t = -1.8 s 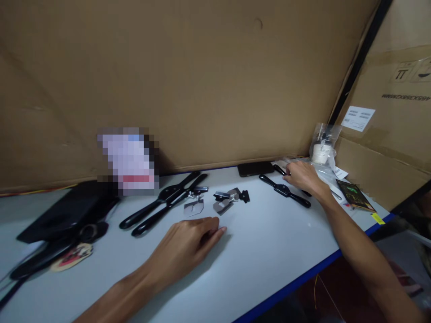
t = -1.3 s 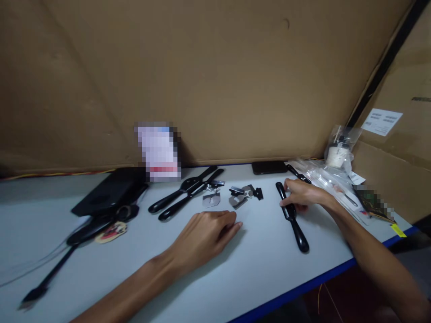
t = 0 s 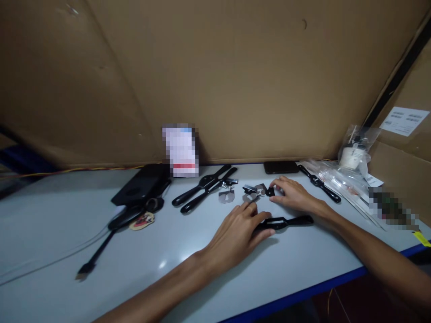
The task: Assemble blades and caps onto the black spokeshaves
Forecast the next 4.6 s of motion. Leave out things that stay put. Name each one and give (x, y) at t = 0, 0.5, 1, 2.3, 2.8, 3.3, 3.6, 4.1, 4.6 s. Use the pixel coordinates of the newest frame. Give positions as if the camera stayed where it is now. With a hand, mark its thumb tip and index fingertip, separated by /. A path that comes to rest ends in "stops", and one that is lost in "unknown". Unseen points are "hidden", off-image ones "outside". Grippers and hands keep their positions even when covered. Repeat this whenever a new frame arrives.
black spokeshave: (276, 223) (271, 222) (265, 219) (267, 224) (266, 227) (266, 233) stops
slotted steel blade: (260, 188) (260, 188) (260, 188) (260, 191) (268, 192) (262, 218) (262, 233) (262, 234) (263, 237)
black spokeshave cap: (271, 191) (274, 194) (273, 196) (276, 200) (276, 200) hidden hidden hidden hidden
left hand: (271, 229)/(270, 219) (256, 231)/(261, 224) (251, 223)/(257, 218) (254, 230)/(253, 227) (254, 232)/(250, 230) (264, 242)/(244, 235) (264, 243)/(245, 234) (264, 247)/(247, 232) (265, 249)/(245, 236)
right hand: (271, 199)/(269, 189) (273, 203)/(269, 192) (274, 201)/(272, 198) (264, 198)/(263, 186) (268, 192)/(269, 190) (260, 213)/(255, 218) (260, 222)/(256, 225) (262, 221)/(256, 226) (260, 219)/(255, 221)

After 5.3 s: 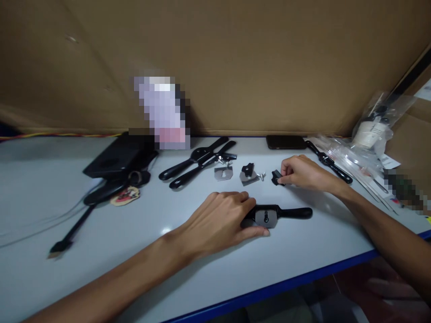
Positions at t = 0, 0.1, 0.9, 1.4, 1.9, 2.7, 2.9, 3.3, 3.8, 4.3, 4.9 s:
black spokeshave: (268, 214) (268, 214) (263, 216) (262, 216) (263, 215) (267, 213) (266, 213) (264, 215) (258, 213) (261, 212) (258, 207)
black spokeshave cap: (276, 177) (276, 179) (262, 217) (264, 218) (263, 217) (266, 216) (265, 216) (265, 218) (259, 216) (264, 215) (260, 210)
small silver thumbscrew: (262, 176) (262, 176) (262, 176) (262, 176) (262, 176) (267, 178) (272, 178) (264, 216) (265, 224) (264, 214) (263, 211)
left hand: (269, 230)/(244, 218) (269, 230)/(244, 218) (270, 233)/(250, 212) (269, 233)/(252, 211) (269, 233)/(250, 213) (270, 231)/(246, 217) (270, 231)/(246, 217) (270, 232)/(250, 213) (270, 230)/(248, 214) (269, 225)/(254, 209) (266, 218)/(254, 206)
right hand: (278, 182)/(285, 180) (277, 183)/(282, 181) (273, 213)/(271, 216) (275, 209)/(274, 215) (274, 216)/(275, 213) (270, 178)/(269, 180) (276, 181)/(269, 179) (269, 214)/(264, 224) (272, 222)/(269, 232) (272, 209)/(268, 220) (270, 212)/(263, 217)

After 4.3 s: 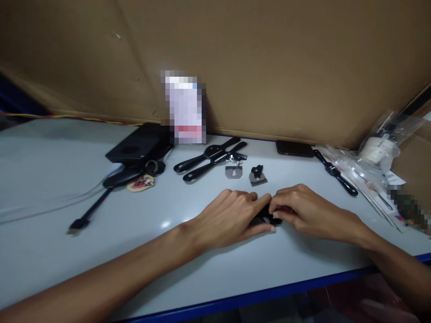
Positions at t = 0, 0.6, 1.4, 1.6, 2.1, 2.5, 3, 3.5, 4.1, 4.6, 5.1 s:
black spokeshave: (267, 214) (265, 209) (263, 210) (263, 208) (261, 210) (267, 207) (268, 207) (266, 207) (272, 207) (272, 206) (268, 206)
black spokeshave cap: (271, 217) (267, 212) (266, 211) (265, 210) (264, 211) (270, 210) stops
small silver thumbscrew: (271, 216) (270, 213) (269, 212) (268, 211) (265, 210) (273, 211) (274, 211) (270, 214) (273, 211) stops
left hand: (275, 228)/(260, 210) (272, 220)/(260, 207) (272, 219)/(259, 205) (272, 219)/(260, 205) (271, 219)/(257, 206) (272, 221)/(262, 204) (270, 220)/(264, 201) (271, 220)/(264, 201) (270, 220)/(264, 201) stops
right hand: (280, 212)/(276, 222) (277, 215)/(271, 219) (277, 211)/(269, 216) (277, 211)/(270, 217) (272, 208)/(269, 216) (281, 208)/(282, 219) (284, 210)/(281, 220) (283, 213)/(282, 225) (283, 211)/(290, 208) (283, 209)/(291, 210) (283, 206)/(282, 214)

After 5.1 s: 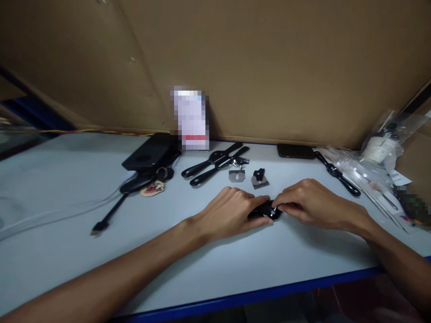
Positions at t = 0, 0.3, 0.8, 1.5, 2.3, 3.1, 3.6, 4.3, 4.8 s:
black spokeshave: (269, 208) (267, 208) (268, 209) (266, 208) (268, 210) (319, 192) (333, 184) stops
black spokeshave cap: (259, 174) (259, 174) (259, 174) (259, 174) (259, 174) (259, 174) (259, 174) (276, 180) (280, 176)
black spokeshave cap: (242, 161) (242, 161) (242, 161) (242, 161) (242, 161) (242, 161) (242, 161) (255, 173) (256, 167)
left hand: (269, 220)/(266, 202) (270, 220)/(265, 204) (271, 220)/(265, 204) (272, 220)/(260, 209) (272, 221)/(263, 209) (263, 192)/(266, 179) (259, 191)/(263, 180) (253, 189)/(266, 181) (238, 174)/(251, 163)
right hand: (284, 207)/(282, 215) (283, 211)/(280, 220) (278, 213)/(283, 219) (274, 213)/(277, 217) (275, 217)/(270, 216) (312, 187)/(315, 189) (269, 191)/(261, 173) (275, 182)/(272, 180) (281, 176)/(275, 175)

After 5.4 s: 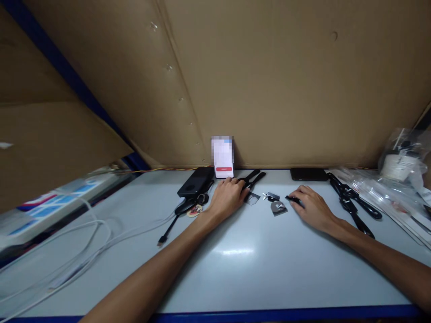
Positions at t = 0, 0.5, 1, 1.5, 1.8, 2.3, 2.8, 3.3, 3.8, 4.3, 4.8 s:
black spokeshave: (242, 187) (240, 187) (273, 207) (286, 231) (284, 229) (285, 228) (285, 225) (284, 223) (285, 224) (279, 218) (282, 219)
slotted steel blade: (279, 208) (279, 208) (279, 208) (276, 197) (292, 207) (293, 208) (293, 208) (293, 208) (296, 208) (280, 217) (293, 195)
black spokeshave cap: (294, 199) (290, 205) (304, 185) (299, 188) (296, 190) (296, 190) (301, 194) (305, 197) stops
black spokeshave cap: (273, 196) (273, 196) (273, 196) (273, 196) (273, 196) (273, 196) (284, 181) (297, 189) stops
left hand: (247, 189)/(243, 190) (242, 184)/(241, 185) (267, 208)/(265, 211) (285, 239)/(283, 230) (283, 237)/(280, 227) (285, 238)/(279, 227) (281, 232)/(279, 224) (279, 229)/(280, 223) (280, 231)/(282, 223) (274, 225)/(275, 218) (275, 227)/(275, 220)
right hand: (292, 201)/(288, 198) (287, 205)/(281, 207) (302, 186)/(296, 186) (286, 206)/(277, 207) (296, 211)/(291, 205) (286, 194)/(282, 191) (284, 187)/(283, 184) (303, 197)/(298, 195) (297, 213)/(296, 203) (288, 220)/(280, 224) (294, 202)/(298, 197)

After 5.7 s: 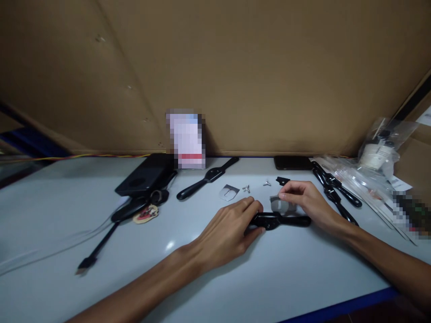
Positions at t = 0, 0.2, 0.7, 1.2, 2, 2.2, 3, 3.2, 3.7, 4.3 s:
black spokeshave: (267, 220) (270, 221) (271, 223) (272, 224) (272, 223) (272, 224) stops
slotted steel blade: (280, 205) (275, 204) (276, 201) (273, 212) (272, 228) (273, 229) stops
black spokeshave cap: (295, 188) (295, 188) (295, 188) (295, 188) (295, 188) (295, 188) (295, 188) (295, 188) (293, 188) (283, 197)
left hand: (259, 226)/(260, 219) (259, 226)/(261, 221) (259, 226)/(261, 223) (261, 229)/(262, 224) (267, 234)/(263, 225) (268, 235)/(263, 224) (266, 237)/(263, 226) stops
right hand: (278, 196)/(280, 199) (277, 198)/(279, 199) (278, 195)/(279, 196) (275, 205)/(275, 204) (275, 233)/(268, 220) (276, 238)/(269, 220) (275, 239)/(271, 220) (291, 181)/(292, 176) (294, 182)/(292, 181) (282, 199)/(284, 199)

